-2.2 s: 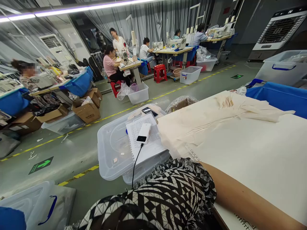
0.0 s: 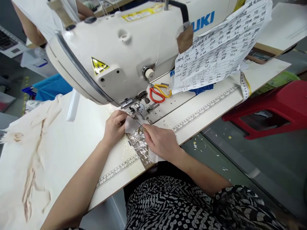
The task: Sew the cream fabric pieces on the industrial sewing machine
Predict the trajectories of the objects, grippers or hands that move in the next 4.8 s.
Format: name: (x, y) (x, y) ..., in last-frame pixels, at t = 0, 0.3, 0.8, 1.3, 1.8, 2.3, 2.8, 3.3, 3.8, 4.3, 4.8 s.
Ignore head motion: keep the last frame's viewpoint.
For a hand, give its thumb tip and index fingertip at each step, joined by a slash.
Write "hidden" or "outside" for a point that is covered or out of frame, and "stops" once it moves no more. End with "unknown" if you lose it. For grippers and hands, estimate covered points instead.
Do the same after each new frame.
small cream-white fabric piece: (137, 128) (137, 126) (137, 127) (137, 126) (138, 129) (155, 147) (156, 151) (159, 151) (157, 152) (152, 153) (147, 150)
wooden-handled awl: (143, 128) (144, 126) (143, 126) (142, 126) (142, 125) (166, 163) (173, 166) (175, 154) (167, 154) (160, 147) (155, 140)
left hand: (131, 119)/(131, 121) (132, 118)/(131, 120) (132, 119)/(131, 120) (133, 117)/(131, 117) (132, 117)/(131, 119) (132, 125)/(137, 121) (135, 129)/(141, 121) (133, 128)/(138, 119) (131, 128)/(138, 119) (129, 125)/(139, 121) (129, 125)/(136, 120)
right hand: (146, 131)/(142, 126) (146, 130)/(143, 126) (146, 130)/(143, 126) (146, 130)/(143, 125) (146, 129)/(142, 123) (167, 162)/(160, 164) (171, 167)/(164, 168) (168, 159)/(164, 159) (162, 160)/(158, 157) (158, 150)/(153, 149) (153, 143)/(147, 141)

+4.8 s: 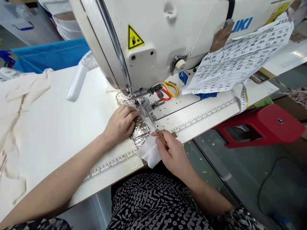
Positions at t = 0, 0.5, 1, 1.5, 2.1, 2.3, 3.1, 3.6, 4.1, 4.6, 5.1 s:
small cream-white fabric piece: (150, 146) (146, 143) (143, 139) (136, 133) (138, 128) (137, 128) (138, 128) (138, 129) (138, 130) (139, 128) (139, 132)
wooden-handled awl: (160, 136) (154, 128) (150, 127) (134, 144) (148, 120) (148, 121) (148, 120) (147, 121) (147, 120) (147, 119) (148, 122)
left hand: (132, 118)/(141, 114) (133, 119)/(140, 114) (134, 118)/(138, 112) (136, 109)/(135, 112) (136, 108)/(134, 111) (136, 109)/(135, 111) (137, 108)/(134, 111) (135, 109)/(134, 110) (136, 110)/(134, 109) (136, 108)/(132, 110) (132, 112)/(140, 112)
right hand: (158, 139)/(152, 137) (153, 132)/(148, 130) (149, 131)/(144, 128) (139, 145)/(131, 138) (150, 124)/(147, 118) (150, 124)/(146, 118) (150, 125)/(146, 119) (150, 124)/(146, 119) (149, 124)/(146, 118) (150, 123)/(147, 119) (153, 128)/(150, 120)

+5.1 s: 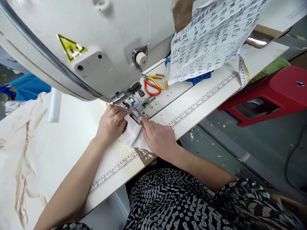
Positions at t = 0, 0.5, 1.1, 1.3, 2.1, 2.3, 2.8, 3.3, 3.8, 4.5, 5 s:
small cream-white fabric piece: (134, 135) (144, 146) (146, 142) (146, 142) (140, 133) (139, 132) (133, 132) (134, 123) (123, 117) (117, 113) (112, 110)
wooden-handled awl: (141, 123) (158, 145) (155, 139) (154, 137) (146, 133) (144, 131) (145, 132) (157, 139) (168, 135) (170, 135) (165, 132)
left hand: (123, 116)/(130, 115) (132, 124)/(135, 115) (133, 127)/(135, 114) (134, 128)/(134, 114) (136, 131)/(137, 116) (133, 128)/(135, 114) (125, 123)/(129, 113) (135, 129)/(135, 117) (136, 130)/(136, 118) (137, 131)/(137, 119) (136, 129)/(136, 116)
right hand: (146, 128)/(143, 121) (162, 147)/(155, 144) (161, 141)/(155, 139) (160, 139)/(155, 138) (151, 136)/(147, 134) (148, 134)/(145, 132) (146, 136)/(144, 134) (158, 141)/(155, 142) (168, 137)/(165, 138) (167, 136)/(164, 134) (164, 136)/(159, 126)

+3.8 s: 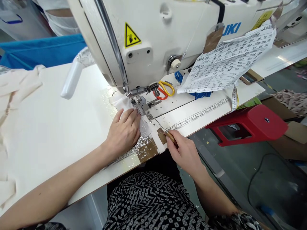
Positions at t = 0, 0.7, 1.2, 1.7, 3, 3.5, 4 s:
small cream-white fabric piece: (130, 111) (124, 106) (120, 101) (118, 97) hidden (83, 83) outside
wooden-handled awl: (169, 136) (171, 136) (170, 132) (143, 134) (159, 120) (161, 111) (90, 162)
left hand: (139, 126)/(141, 114) (140, 127)/(141, 116) (139, 125)/(140, 113) (135, 120)/(137, 110) unknown
right hand: (170, 138)/(166, 139) (169, 137)/(166, 135) (168, 136)/(165, 126) (140, 130)/(136, 128) (160, 125)/(157, 118) (162, 116)/(159, 105) (101, 168)/(69, 171)

